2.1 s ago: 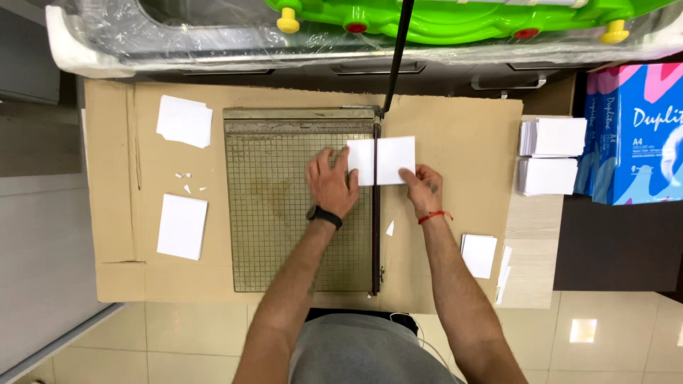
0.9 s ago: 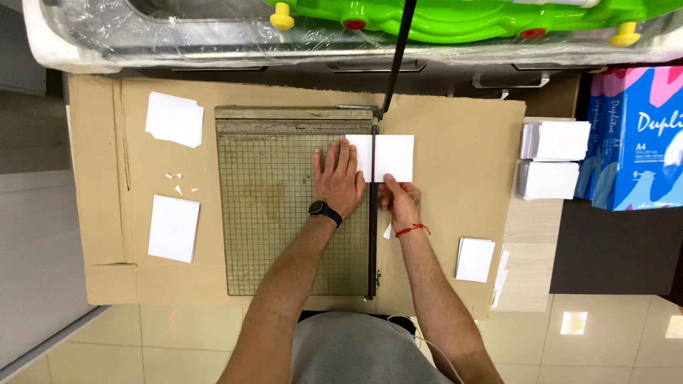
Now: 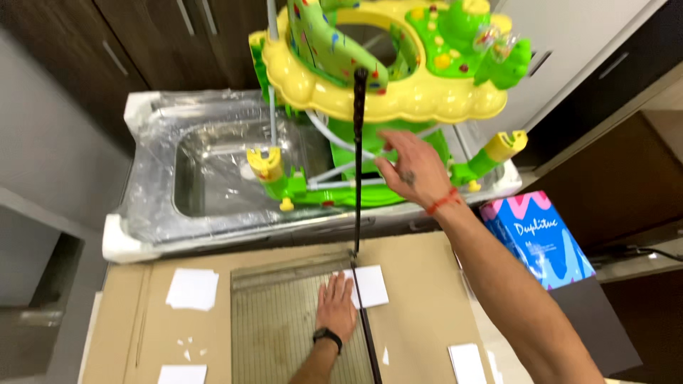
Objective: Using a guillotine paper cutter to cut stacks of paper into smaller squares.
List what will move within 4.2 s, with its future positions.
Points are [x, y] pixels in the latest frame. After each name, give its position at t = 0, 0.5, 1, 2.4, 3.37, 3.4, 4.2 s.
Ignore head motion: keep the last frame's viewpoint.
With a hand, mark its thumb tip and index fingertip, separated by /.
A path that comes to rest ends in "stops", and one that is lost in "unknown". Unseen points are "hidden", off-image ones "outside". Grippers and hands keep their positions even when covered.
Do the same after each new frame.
black paper cutter blade arm: [359, 160] [360, 186] [390, 357] [400, 280] [321, 259] stops
small stack of white paper: [365, 287] [365, 288] [370, 287] [368, 292] [364, 295] [364, 295] [378, 292]
left hand: [354, 301]/[351, 277] [358, 304]/[354, 278] [360, 305]/[355, 279] [358, 307]/[353, 281] [335, 305]/[335, 286] [335, 304]/[334, 286] [349, 304]/[341, 288]
right hand: [377, 161]/[379, 135] [348, 164]/[381, 115] outside [430, 285]/[446, 280] [378, 195]/[391, 172] [379, 218]/[386, 203] [395, 305]/[398, 309]

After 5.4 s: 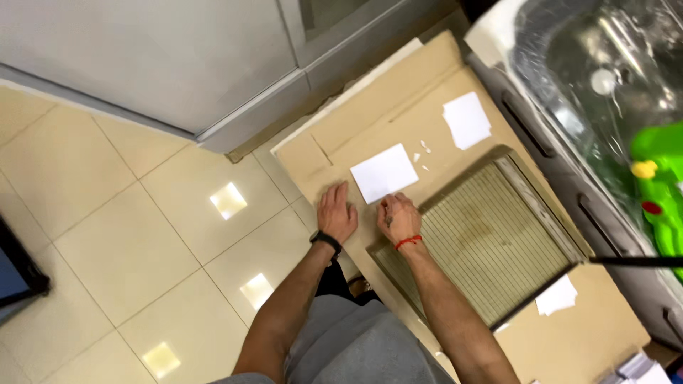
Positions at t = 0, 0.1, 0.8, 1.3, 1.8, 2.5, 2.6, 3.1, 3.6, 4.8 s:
small stack of white paper: [384, 173] [384, 173] [384, 173] [388, 168] [388, 169] [388, 167] [388, 168] [388, 177] [431, 218] [449, 281]
left hand: [354, 206]/[348, 181] [350, 194]/[347, 171] [348, 180]/[347, 163] [349, 179]/[348, 161] [350, 180]/[349, 162] [349, 178]/[348, 160] [349, 178]/[348, 160] [349, 179]/[349, 161] [403, 219]/[398, 187] [436, 269]/[437, 265]
right hand: [379, 209]/[384, 209] [371, 201]/[379, 197] [374, 195]/[383, 182] [366, 193]/[378, 174] [377, 186]/[385, 170] [364, 188]/[382, 163] [364, 188]/[384, 162] [386, 181]/[398, 175] [455, 233]/[459, 232] [460, 298]/[463, 289]

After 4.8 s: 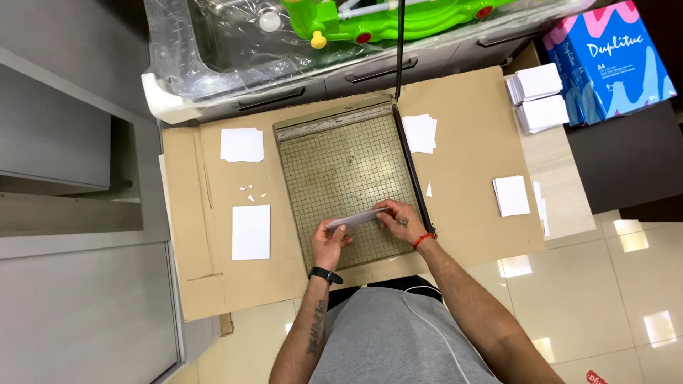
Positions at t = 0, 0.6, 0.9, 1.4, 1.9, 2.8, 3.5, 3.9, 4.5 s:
small stack of white paper: [355, 219] [364, 217] [367, 215] [367, 212] [369, 211] [379, 175] [367, 201] [397, 215] [399, 143]
left hand: [343, 224]/[342, 221] [354, 222]/[348, 213] [357, 222]/[354, 215] [360, 220]/[356, 212] [361, 218]/[359, 211] [377, 210]/[378, 210] [348, 220]/[350, 227] [375, 223]/[374, 234] [385, 155]/[376, 138]
right hand: [377, 214]/[371, 208] [385, 210]/[379, 203] [385, 209]/[380, 203] [385, 206]/[380, 200] [386, 206]/[382, 200] [380, 198]/[382, 200] [376, 225]/[378, 224] [420, 219]/[421, 221] [418, 153]/[419, 157]

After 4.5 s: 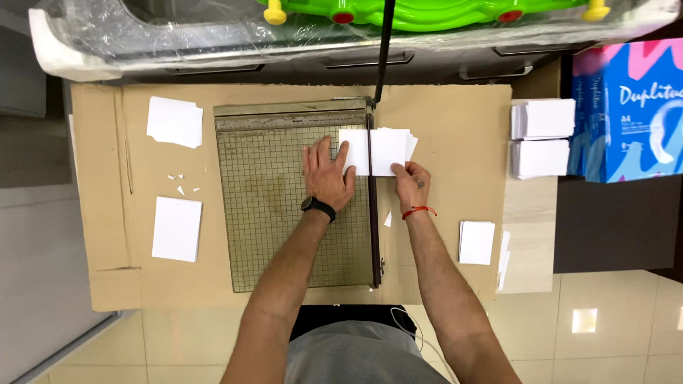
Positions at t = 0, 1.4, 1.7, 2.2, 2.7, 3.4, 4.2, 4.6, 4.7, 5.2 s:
black paper cutter blade arm: [384, 49] [384, 49] [384, 49] [384, 49] [384, 49] [384, 80] [390, 203] [387, 200] [390, 206] [441, 122]
left hand: [352, 165]/[346, 142] [361, 161]/[350, 137] [362, 162]/[352, 137] [362, 163]/[359, 135] [363, 164]/[365, 134] [362, 169]/[365, 141] [361, 171]/[364, 143] [359, 172]/[362, 145] [361, 171]/[363, 143] [362, 168]/[364, 139]
right hand: [394, 165]/[394, 169] [382, 161]/[383, 170] [383, 162]/[384, 171] [393, 185]/[390, 184] outside [321, 8]/[365, 4] [381, 316]/[388, 291] [375, 306]/[389, 282] [378, 315]/[390, 289] [432, 155]/[502, 157]

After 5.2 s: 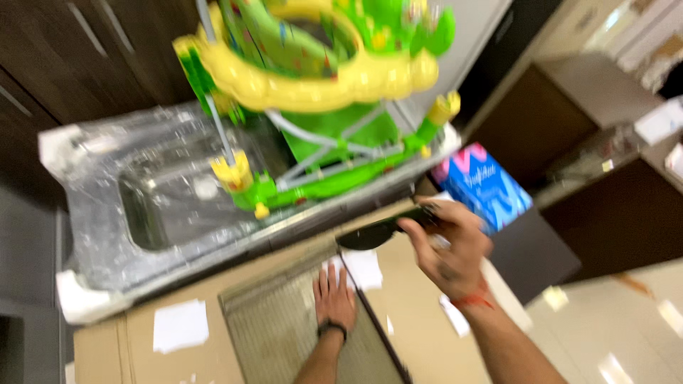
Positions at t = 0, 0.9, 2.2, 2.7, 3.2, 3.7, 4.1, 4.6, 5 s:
black paper cutter blade arm: [390, 227] [338, 191] stops
left hand: [351, 286]/[343, 265] [336, 292]/[329, 272] [343, 283]/[328, 268] outside outside outside outside outside outside
right hand: [404, 225]/[429, 211] [336, 134]/[334, 97] [410, 344]/[415, 347] outside outside outside outside outside outside

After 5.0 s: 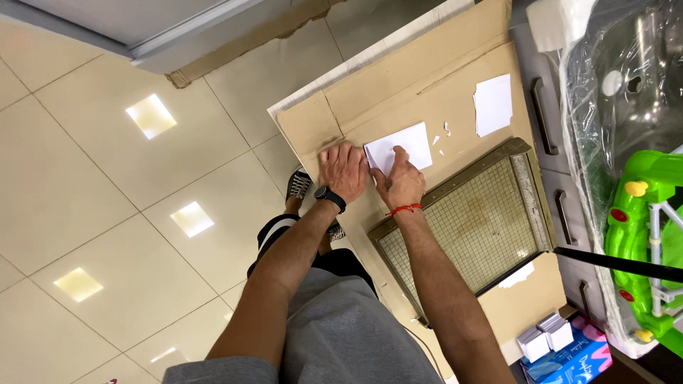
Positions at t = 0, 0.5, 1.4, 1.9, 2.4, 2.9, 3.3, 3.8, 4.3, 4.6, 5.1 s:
small stack of white paper: [398, 148] [399, 148] [400, 149] [400, 148] [402, 148] [402, 148] [401, 148] [400, 149] [430, 162] [447, 224] [432, 265]
left hand: [366, 158]/[360, 158] [367, 159]/[360, 159] [366, 156]/[361, 157] [366, 154]/[360, 156] [367, 155]/[361, 155] [369, 155]/[362, 155] [371, 154]/[361, 155] [373, 155]/[360, 155] [377, 159]/[364, 152] [418, 213]/[419, 181] [423, 243]/[428, 240]
right hand: [373, 171]/[396, 151] [372, 174]/[396, 152] [371, 168]/[394, 149] [377, 169]/[394, 148] [374, 166]/[399, 146] [373, 169]/[401, 146] [372, 170]/[401, 145] [377, 171]/[401, 145] [434, 175]/[440, 173] [455, 244]/[463, 242] [436, 278]/[444, 274]

